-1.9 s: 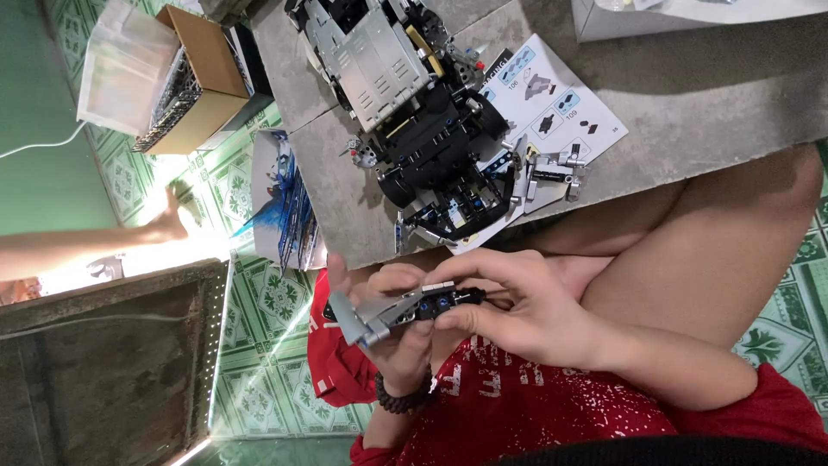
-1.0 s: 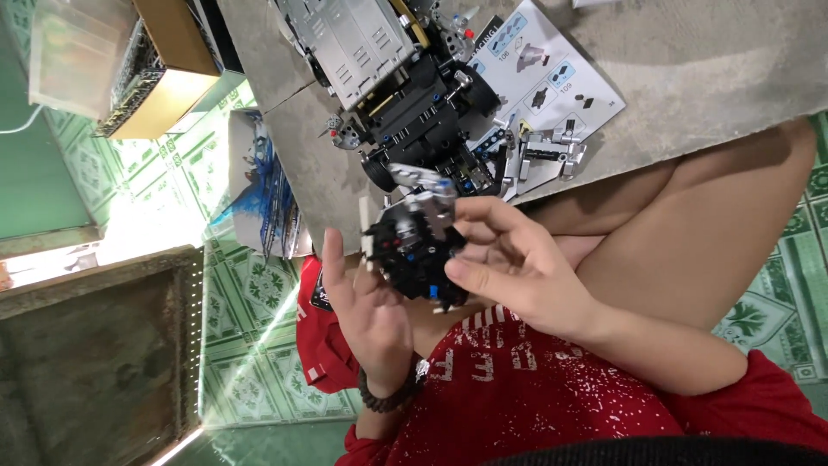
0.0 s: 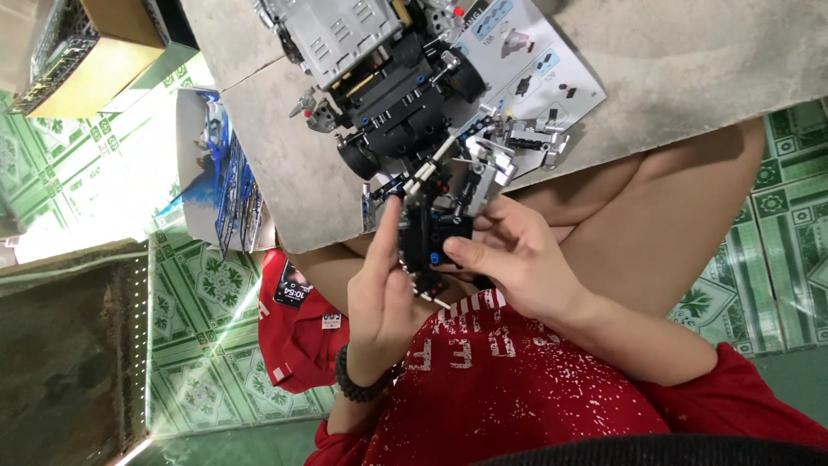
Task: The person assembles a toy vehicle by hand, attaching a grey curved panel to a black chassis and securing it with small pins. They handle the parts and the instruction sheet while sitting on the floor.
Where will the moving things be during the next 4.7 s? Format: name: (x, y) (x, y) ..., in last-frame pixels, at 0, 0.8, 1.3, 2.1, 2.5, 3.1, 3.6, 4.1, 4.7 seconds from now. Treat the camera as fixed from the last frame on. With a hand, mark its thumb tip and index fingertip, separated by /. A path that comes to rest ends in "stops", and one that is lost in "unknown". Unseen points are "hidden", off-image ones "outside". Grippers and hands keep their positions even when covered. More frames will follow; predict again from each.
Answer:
black and grey toy car hood assembly: (440, 230) (459, 205) (455, 204) (470, 210) (456, 219) (466, 230) (469, 233) (521, 197) (697, 139)
left hand: (398, 266)/(394, 200) (418, 270)/(393, 212) (409, 274)/(375, 197) (408, 288)/(375, 224) (419, 260)/(386, 227) (380, 262)/(381, 237) (421, 279)/(387, 239) (437, 294)/(369, 195) (511, 162)/(523, 138)
right hand: (449, 243)/(447, 213) (461, 243)/(460, 192) (464, 223)/(468, 191) (483, 231)/(487, 192) (459, 236)/(460, 198) (455, 264)/(467, 271) (472, 272)/(477, 236) (513, 222)/(693, 108) (695, 181)/(691, 172)

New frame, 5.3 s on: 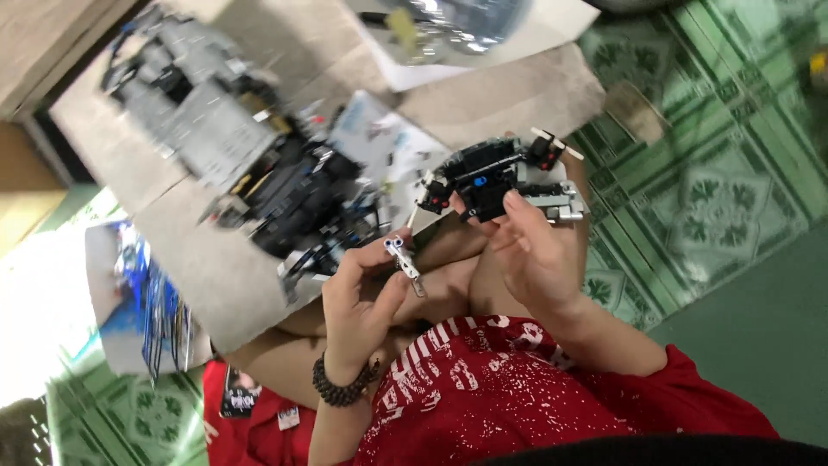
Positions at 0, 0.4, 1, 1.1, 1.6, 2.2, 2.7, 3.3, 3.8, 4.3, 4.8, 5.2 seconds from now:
black and grey toy car hood assembly: (492, 179) (437, 230) (371, 254) (351, 269) (340, 270) (353, 268) (371, 263) (376, 280) (404, 293) (417, 296) (408, 295) (394, 296)
grey curved panel piece: (405, 263) (374, 304) (294, 325) (289, 321) (274, 342) (290, 358) (301, 356) (310, 362) (300, 380) (307, 377) (280, 373) (305, 363)
left hand: (413, 271)/(399, 253) (390, 321)/(354, 284) (289, 335)/(268, 306) (285, 335)/(262, 309) (294, 348)/(215, 308) (316, 359)/(280, 333) (327, 355)/(290, 340) (332, 363)/(304, 341) (317, 378)/(308, 341) (312, 370)/(307, 339) (311, 368)/(276, 329) (321, 357)/(305, 316)
right hand: (510, 204)/(540, 142) (480, 247)/(432, 234) (404, 287)/(408, 228) (381, 294)/(389, 230) (373, 302)/(374, 225) (376, 300)/(363, 259) (393, 299)/(398, 250) (392, 313)/(409, 237) (418, 298)/(401, 241) (437, 247)/(368, 253) (412, 327)/(434, 252) (396, 329)/(416, 252)

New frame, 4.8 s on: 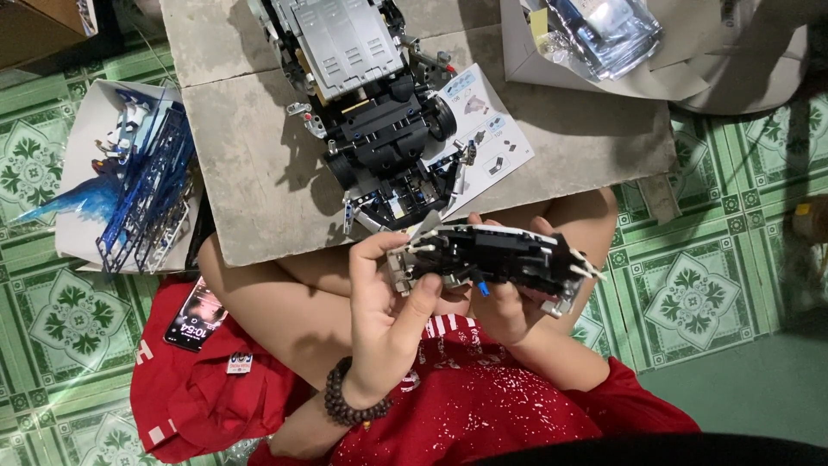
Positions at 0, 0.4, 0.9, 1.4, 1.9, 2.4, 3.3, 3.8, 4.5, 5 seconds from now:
black and grey toy car hood assembly: (502, 256) (497, 251) (496, 245) (499, 246) (496, 248) (508, 251) (594, 238) (517, 247) (520, 241) (512, 242)
grey curved panel piece: (414, 274) (425, 277) (429, 277) (433, 272) (432, 278) (437, 281) (433, 279) (443, 279) (448, 285) (447, 288)
left hand: (433, 282)/(405, 237) (434, 279)/(419, 239) (436, 271)/(431, 257) (440, 270)/(433, 255) (438, 276)/(435, 257) (445, 280)/(443, 258) (444, 307)/(428, 279) (462, 295)/(451, 271) stops
right hand: (499, 285)/(540, 225) (494, 279)/(529, 219) (491, 268)/(526, 220) (481, 267)/(453, 247) (488, 276)/(526, 219) (480, 275)/(525, 219) (540, 260)/(556, 221) (508, 277)/(499, 226) (510, 263)/(475, 237) (504, 264)/(468, 237)

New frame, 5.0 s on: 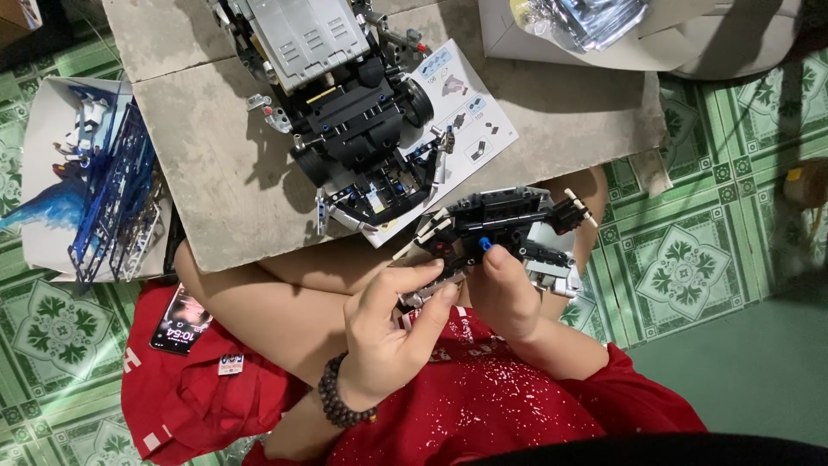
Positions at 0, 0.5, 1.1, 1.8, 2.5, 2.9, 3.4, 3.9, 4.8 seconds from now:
black and grey toy car hood assembly: (498, 229) (498, 233) (480, 242) (480, 238) (434, 268) (422, 264) (412, 254) (408, 251) (410, 244)
grey curved panel piece: (428, 286) (427, 289) (407, 271) (406, 272) (418, 320) (414, 316) (412, 310) (411, 306) (418, 300)
left hand: (450, 291)/(433, 269) (448, 294)/(432, 267) (428, 280)/(406, 225) (427, 285)/(407, 229) (420, 303)/(416, 262) (416, 297)/(401, 261) (416, 275)/(402, 257) (416, 271)/(397, 250) (421, 267)/(396, 249)
right hand: (491, 253)/(452, 226) (484, 261)/(447, 232) (484, 255)/(449, 211) (470, 263)/(439, 197) (488, 286)/(429, 191) (474, 288)/(451, 245) (456, 256)/(446, 270) (445, 275)/(448, 267) (453, 258)/(461, 222)

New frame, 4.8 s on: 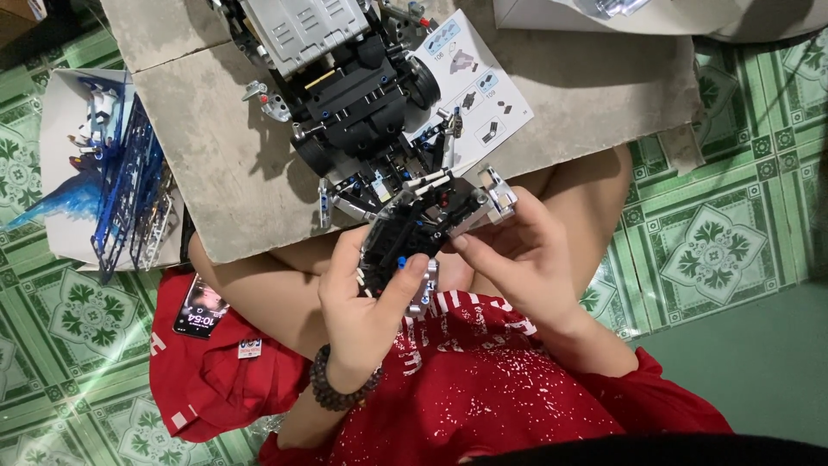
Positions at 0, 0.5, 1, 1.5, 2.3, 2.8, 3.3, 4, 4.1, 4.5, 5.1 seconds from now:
black and grey toy car hood assembly: (414, 230) (418, 234) (419, 232) (425, 223) (438, 223) (444, 223) (428, 217) (424, 231) (427, 229) (422, 228) (419, 229)
grey curved panel piece: (423, 290) (423, 294) (423, 284) (406, 276) (402, 274) (403, 277) (419, 273) (455, 272) stops
left hand: (426, 256)/(399, 237) (429, 258)/(404, 237) (443, 259)/(413, 224) (434, 274)/(384, 189) (428, 276)/(398, 200) (426, 278)/(391, 192) (391, 242)/(399, 233) (438, 256)/(429, 240) (440, 252)/(431, 231) (436, 249)/(429, 222) (428, 258)/(428, 234)
right hand: (461, 244)/(471, 205) (459, 245)/(472, 210) (455, 258)/(461, 224) (453, 258)/(454, 219) (452, 255)/(457, 215) (452, 261)/(464, 199) (443, 239)/(443, 232) (469, 259)/(452, 257) (468, 254)/(452, 250) (464, 254)/(453, 239) (465, 250)/(457, 237)

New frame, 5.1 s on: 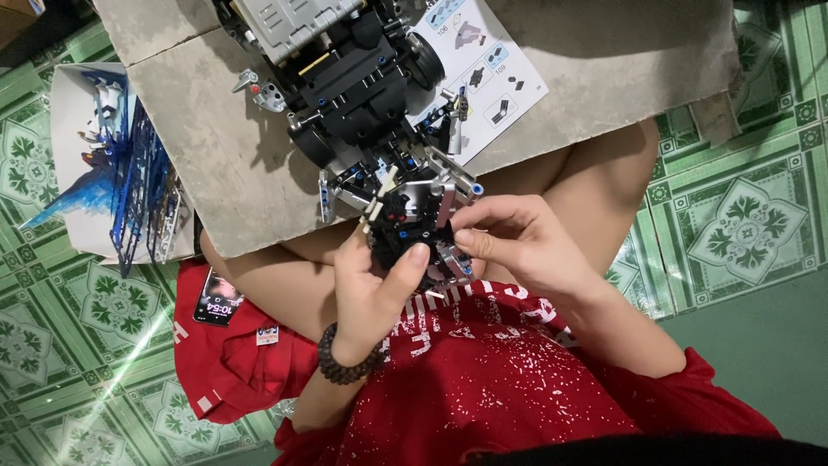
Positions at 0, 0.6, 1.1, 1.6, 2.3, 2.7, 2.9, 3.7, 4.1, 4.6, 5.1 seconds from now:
black and grey toy car hood assembly: (411, 217) (414, 220) (417, 208) (391, 207) (404, 218) (409, 216) (410, 218) (472, 202) (472, 203) (443, 208) (430, 208)
grey curved panel piece: (450, 261) (457, 260) (458, 251) (446, 236) (453, 275) (458, 277) (455, 276) (430, 245) (418, 230) (396, 225) (375, 220)
left hand: (419, 249)/(420, 223) (426, 249)/(419, 218) (431, 233)/(428, 213) (399, 222)/(400, 200) (430, 236)/(391, 177) (428, 242)/(395, 183) (431, 245)/(399, 184) (486, 252)/(450, 196) (359, 247)/(358, 228) (384, 230)/(379, 213) (369, 231)/(374, 214)
right hand: (461, 238)/(453, 225) (468, 237)/(460, 228) (469, 217)/(460, 197) (443, 254)/(435, 206) (460, 235)/(457, 261) (468, 238)/(460, 263) (468, 239)/(456, 260) (461, 273)/(456, 215) (471, 209)/(470, 192) (470, 209)/(463, 189) (466, 217)/(473, 177)

